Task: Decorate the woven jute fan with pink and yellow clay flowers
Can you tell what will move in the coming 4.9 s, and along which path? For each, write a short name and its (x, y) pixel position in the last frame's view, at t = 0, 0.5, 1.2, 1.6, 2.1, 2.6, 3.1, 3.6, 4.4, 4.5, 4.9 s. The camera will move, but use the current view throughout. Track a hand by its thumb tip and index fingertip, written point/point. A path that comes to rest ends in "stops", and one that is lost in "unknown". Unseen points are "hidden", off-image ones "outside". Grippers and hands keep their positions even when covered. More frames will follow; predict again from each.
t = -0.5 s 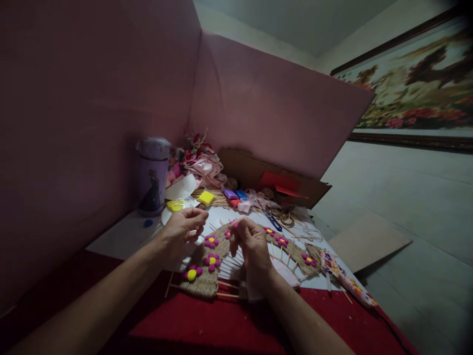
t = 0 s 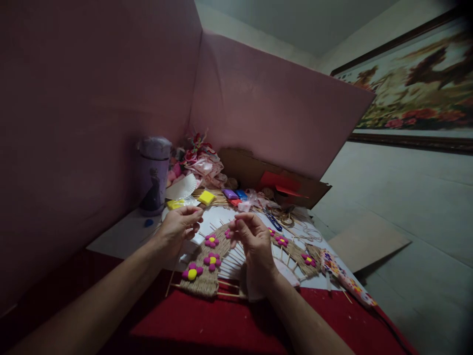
small pink clay petal: (232, 226) (237, 227) (246, 229) (227, 232) (217, 247) (208, 262) (198, 278) stops
left hand: (207, 213)/(201, 214) (209, 216)/(202, 215) (210, 213)/(206, 214) (209, 215)/(205, 215) (210, 216)/(207, 218) stops
right hand: (241, 220)/(238, 220) (217, 246)/(217, 243) (242, 233)/(241, 231) (226, 237)/(225, 236) (216, 269)/(211, 268) (203, 279)/(203, 279) (202, 278)/(203, 281) (212, 283)/(203, 275) (206, 293)/(194, 278) (206, 292)/(194, 278) (210, 294)/(197, 279)

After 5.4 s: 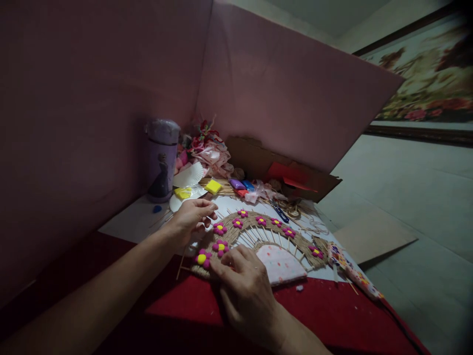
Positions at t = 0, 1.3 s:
small pink clay petal: (206, 264) (214, 269)
left hand: (220, 207)/(217, 209) (217, 229)/(212, 230)
right hand: (222, 280)/(206, 262) (257, 226)/(244, 215)

